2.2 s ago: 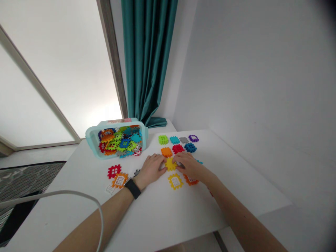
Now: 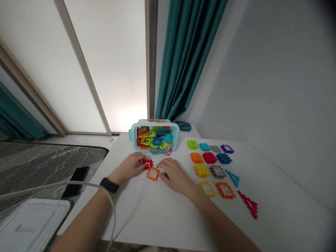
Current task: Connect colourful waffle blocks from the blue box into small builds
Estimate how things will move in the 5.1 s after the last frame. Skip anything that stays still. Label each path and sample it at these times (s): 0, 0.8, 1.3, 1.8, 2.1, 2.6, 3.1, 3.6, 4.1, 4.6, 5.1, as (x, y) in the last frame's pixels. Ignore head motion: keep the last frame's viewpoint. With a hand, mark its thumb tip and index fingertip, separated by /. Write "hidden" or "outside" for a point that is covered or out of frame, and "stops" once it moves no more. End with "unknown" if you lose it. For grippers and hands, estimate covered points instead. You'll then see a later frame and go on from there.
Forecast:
orange waffle block with white window: (153, 174) (155, 174) (158, 171) (160, 165) (160, 166) (161, 166) (163, 165) (162, 165) stops
left hand: (145, 164)/(148, 163) (151, 165)/(151, 167) (156, 169)/(156, 166) (157, 163)/(155, 162) (158, 163)/(156, 161) (159, 163)/(157, 161) (160, 174)/(160, 157) (160, 172)/(160, 160) (164, 173)/(164, 162) (161, 165)/(161, 163) (160, 164)/(159, 160)
right hand: (160, 174)/(156, 170) (159, 180)/(154, 174) (164, 174)/(157, 172) (166, 165)/(165, 166) (165, 165)/(166, 164) (164, 169)/(165, 163) (167, 166)/(168, 162) (167, 166)/(168, 162) (167, 164)/(167, 160) stops

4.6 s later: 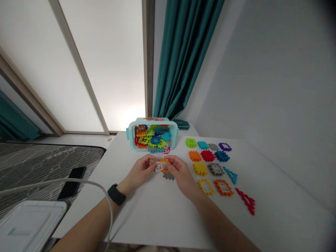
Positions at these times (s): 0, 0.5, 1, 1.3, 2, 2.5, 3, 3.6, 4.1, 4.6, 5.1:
orange waffle block with white window: (163, 166) (162, 166) (160, 166) (160, 165) (161, 165) (163, 164) (164, 164) (160, 164) (164, 164) (210, 177) (228, 186)
left hand: (159, 164)/(159, 162) (158, 163)/(157, 159) (160, 166)/(156, 165) (158, 162)/(157, 165) (156, 161)/(156, 167) (159, 167)/(160, 167) (160, 167)/(161, 166) (158, 162)/(155, 162) (160, 162)/(158, 161) (178, 168)/(180, 170) (219, 189)/(221, 187)
right hand: (165, 164)/(164, 160) (165, 164)/(163, 159) (162, 167)/(161, 159) (163, 167)/(162, 158) (166, 168)/(162, 167) (168, 160)/(165, 169) (169, 159)/(167, 166) (166, 171)/(159, 165) (169, 171)/(164, 165) (215, 186)/(211, 179) (235, 195)/(229, 187)

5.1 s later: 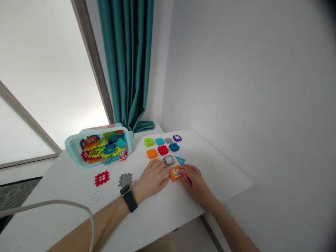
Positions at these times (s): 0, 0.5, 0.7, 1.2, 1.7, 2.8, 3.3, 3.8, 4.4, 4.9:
plain gray waffle block: (125, 180) (125, 180) (125, 180) (125, 180) (125, 180) (125, 180) (125, 180) (125, 180) (121, 177) (119, 175)
left hand: (167, 178)/(169, 175) (171, 180)/(171, 175) (172, 180)/(171, 175) (172, 180)/(171, 176) (171, 179)/(171, 177) (153, 175)/(154, 173) (108, 181)/(111, 180) (93, 184)/(97, 178) (101, 187)/(102, 179) (101, 184)/(103, 175)
right hand: (182, 178)/(177, 173) (180, 178)/(176, 173) (180, 179)/(176, 174) (180, 180)/(175, 175) (184, 178)/(176, 176) (174, 175)/(165, 169) (135, 182)/(126, 181) (122, 186)/(114, 182) (117, 183)/(113, 176) (117, 175)/(116, 178)

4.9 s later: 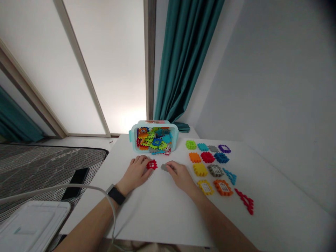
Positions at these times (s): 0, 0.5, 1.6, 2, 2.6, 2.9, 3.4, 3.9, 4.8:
plain gray waffle block: (165, 167) (162, 173) (163, 171) (160, 169) (159, 166) stops
left hand: (152, 170)/(153, 163) (159, 179)/(161, 167) (160, 180)/(160, 167) (153, 173)/(158, 163) (158, 174)/(158, 160) (154, 171)/(155, 165) (155, 172)/(153, 168) (155, 172)/(152, 169) (155, 173)/(154, 173)
right hand: (166, 167)/(164, 169) (163, 167)/(161, 168) (165, 166)/(169, 167) (163, 168)/(165, 165) (162, 168)/(167, 171) (165, 171)/(164, 166) (165, 174)/(163, 160) (165, 173)/(163, 164) (166, 173)/(160, 172)

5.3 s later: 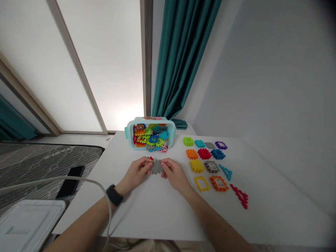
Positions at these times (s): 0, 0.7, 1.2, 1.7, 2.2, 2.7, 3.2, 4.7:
plain gray waffle block: (156, 167) (158, 165) (156, 166) (157, 163) (156, 168) (154, 166) (158, 162) (213, 143)
left hand: (153, 164)/(153, 167) (154, 165)/(154, 161) (152, 165)/(153, 164) (151, 162)/(152, 162) (152, 165)/(151, 160) (152, 165)/(152, 161) (154, 171)/(153, 157) (208, 138)/(210, 139)
right hand: (160, 163)/(158, 166) (162, 161)/(161, 165) (161, 164)/(159, 167) (162, 164)/(160, 162) (159, 174)/(153, 165) (159, 174)/(155, 167) (163, 169)/(162, 162) (222, 145)/(220, 142)

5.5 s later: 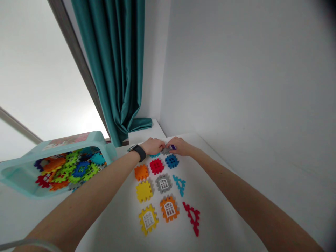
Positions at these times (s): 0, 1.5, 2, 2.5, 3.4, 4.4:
left hand: (161, 148)/(164, 150) (164, 153)/(164, 148) (164, 152)/(164, 148) (164, 152)/(165, 147) (163, 150)/(164, 148) (75, 192)/(81, 193)
right hand: (170, 153)/(167, 150) (171, 150)/(168, 148) (171, 150)/(168, 147) (171, 150)/(169, 148) (172, 151)/(167, 149) (103, 199)/(96, 196)

